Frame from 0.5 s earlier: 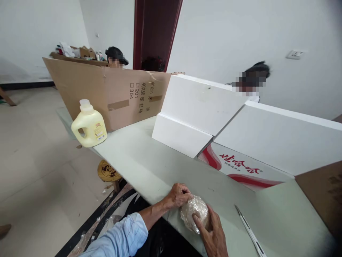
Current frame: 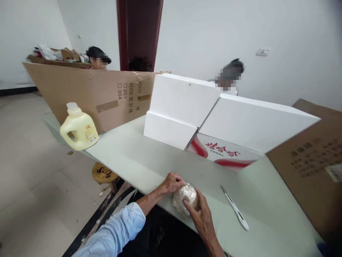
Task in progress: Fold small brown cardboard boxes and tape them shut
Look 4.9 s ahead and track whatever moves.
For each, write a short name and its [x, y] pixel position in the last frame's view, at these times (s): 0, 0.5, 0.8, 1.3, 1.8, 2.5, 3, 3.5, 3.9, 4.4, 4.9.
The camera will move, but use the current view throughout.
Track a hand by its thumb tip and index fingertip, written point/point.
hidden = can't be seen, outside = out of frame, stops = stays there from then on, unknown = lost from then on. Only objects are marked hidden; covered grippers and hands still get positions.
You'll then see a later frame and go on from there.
left hand: [185, 183]/[184, 186] [188, 186]/[185, 186] [182, 180]/[181, 184] [183, 185]/[184, 188] [187, 186]/[188, 188] [190, 187]/[190, 190] [187, 187]/[187, 189] [184, 185]/[185, 188] [185, 186]/[185, 188] [187, 187]/[182, 192] [189, 183]/[186, 186]
right hand: [186, 199]/[193, 189] [183, 200]/[191, 188] [189, 198]/[196, 190] [190, 197]/[196, 187] [191, 195]/[193, 188] [191, 195]/[192, 189] [196, 197]/[196, 191] [192, 198]/[200, 191] [189, 197]/[194, 190] [192, 197]/[197, 191] [194, 200]/[199, 197]

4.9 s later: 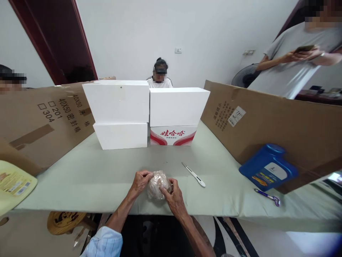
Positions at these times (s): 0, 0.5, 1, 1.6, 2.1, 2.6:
round plastic-wrapped bundle: [158, 185] [164, 166] [154, 147] [156, 149] stops
left hand: [154, 175]/[154, 178] [143, 179]/[144, 178] [143, 184]/[146, 185] [143, 187]/[143, 187] [145, 185]/[144, 187] [144, 184]/[143, 189]
right hand: [162, 187]/[166, 181] [167, 165]/[171, 163] [155, 147]/[158, 145] [158, 159]/[160, 155] [198, 184]/[198, 182] [199, 182]/[197, 180]

